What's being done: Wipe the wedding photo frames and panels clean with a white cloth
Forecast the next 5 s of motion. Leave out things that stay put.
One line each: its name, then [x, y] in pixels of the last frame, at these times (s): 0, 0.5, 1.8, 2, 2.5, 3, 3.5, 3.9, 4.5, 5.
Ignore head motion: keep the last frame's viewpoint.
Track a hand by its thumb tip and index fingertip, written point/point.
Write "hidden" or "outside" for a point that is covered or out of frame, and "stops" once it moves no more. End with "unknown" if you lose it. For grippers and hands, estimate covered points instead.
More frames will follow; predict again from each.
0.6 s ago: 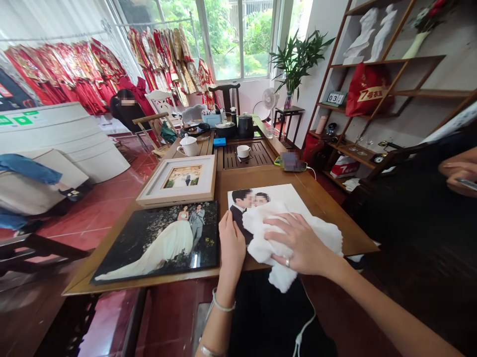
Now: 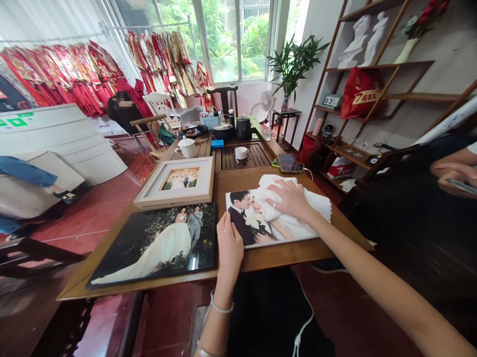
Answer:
white cloth: [291, 201] [272, 226] [269, 227] [282, 234] [263, 198] [263, 222] [305, 216] [288, 193] [298, 230] [295, 204]
left hand: [231, 223]/[231, 210] [231, 224]/[231, 211] [234, 225]/[228, 213] [230, 223]/[229, 212] [232, 218]/[225, 209] [228, 217]/[219, 208] [238, 222]/[231, 209] [238, 222]/[232, 208] stops
right hand: [266, 199]/[266, 191] [253, 234]/[247, 223] [249, 236]/[244, 225] [264, 241]/[255, 230] [243, 199]/[242, 191] [240, 237]/[238, 225] [286, 216]/[282, 207] [268, 191]/[268, 184] [287, 242]/[277, 227] [273, 205]/[269, 190]

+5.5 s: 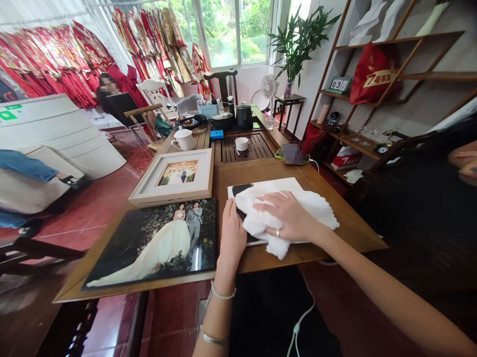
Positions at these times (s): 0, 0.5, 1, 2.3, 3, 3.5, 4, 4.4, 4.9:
white cloth: [282, 216] [303, 205] [264, 200] [260, 199] [309, 216] [300, 188] [312, 233] [297, 199] [293, 202]
left hand: [238, 215]/[238, 199] [237, 215]/[237, 199] [235, 215]/[238, 200] [236, 206]/[234, 200] [248, 215]/[243, 200] stops
right hand: [265, 228]/[254, 209] [283, 205]/[278, 190] [249, 210]/[243, 194] [242, 210]/[238, 202] [288, 220]/[281, 211] [278, 185]/[277, 177] [298, 240]/[283, 231] [278, 200]/[271, 190] [274, 207]/[268, 199]

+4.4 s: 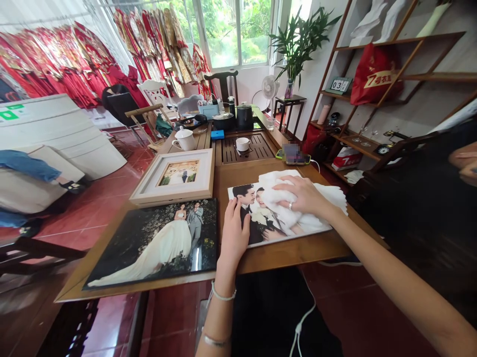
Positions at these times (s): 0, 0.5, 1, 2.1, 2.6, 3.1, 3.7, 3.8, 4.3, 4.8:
white cloth: [298, 199] [295, 202] [296, 216] [298, 223] [279, 187] [288, 225] [282, 195] [278, 192] [290, 225] [283, 194]
right hand: [279, 201]/[272, 190] [275, 208]/[269, 199] [278, 220]/[268, 208] [280, 233]/[268, 222] [258, 189]/[256, 181] [270, 246]/[265, 233] [261, 201]/[259, 193] [256, 197]/[255, 189] [268, 241]/[263, 229] [259, 198]/[259, 189]

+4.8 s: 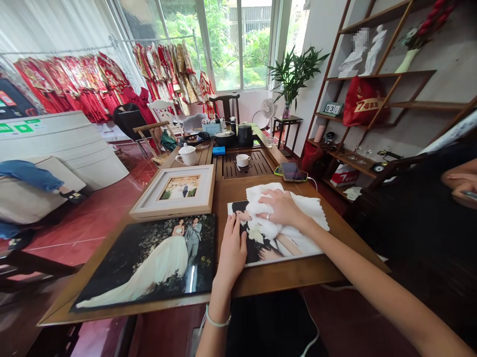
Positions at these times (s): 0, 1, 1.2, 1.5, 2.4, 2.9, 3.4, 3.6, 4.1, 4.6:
white cloth: [282, 210] [291, 237] [278, 215] [271, 214] [283, 212] [272, 227] [294, 230] [285, 213] [266, 222] [304, 229]
right hand: [258, 215]/[258, 205] [275, 251]/[267, 240] [257, 227]/[255, 216] [248, 226]/[247, 215] [261, 221]/[261, 212] [252, 242]/[250, 230] [271, 239]/[269, 229] [258, 219]/[259, 209] [248, 234]/[241, 225] [287, 237]/[281, 209]

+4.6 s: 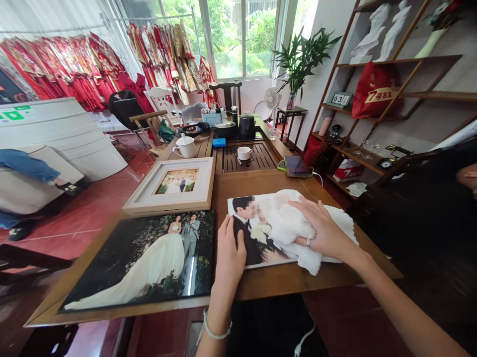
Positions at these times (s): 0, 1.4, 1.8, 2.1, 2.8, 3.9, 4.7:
white cloth: [309, 228] [318, 226] [299, 199] [311, 234] [297, 208] [297, 232] [286, 202]
left hand: [239, 230]/[234, 216] [247, 228]/[247, 217] [244, 230]/[250, 215] [243, 233]/[244, 215] stops
right hand: [290, 236]/[285, 207] [302, 229]/[297, 207] [282, 202]/[280, 185] [293, 238]/[280, 214] [283, 214]/[276, 198] [287, 241]/[275, 223] [266, 211]/[266, 193]

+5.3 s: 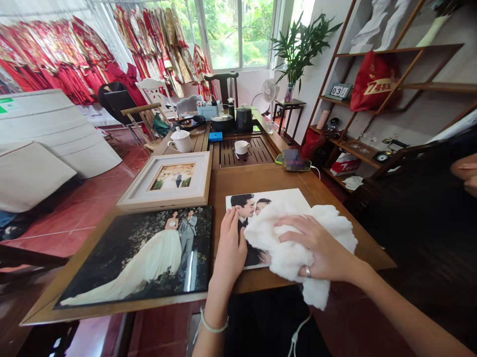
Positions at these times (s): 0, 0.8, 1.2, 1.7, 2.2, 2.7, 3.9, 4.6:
white cloth: [301, 245] [276, 223] [296, 244] [280, 196] [294, 251] [282, 211] [313, 242] [297, 195]
left hand: [242, 228]/[241, 208] [242, 229]/[244, 210] [243, 230]/[240, 209] [242, 228]/[241, 209] [244, 231]/[241, 209] [240, 225]/[239, 209] [241, 223]/[239, 216] [242, 225]/[243, 218]
right hand: [291, 261]/[280, 244] [260, 241]/[254, 222] [284, 261]/[274, 242] [259, 203]/[261, 189] [278, 272]/[269, 248] [257, 221]/[259, 202] [279, 244]/[280, 223] [276, 200]/[279, 186]

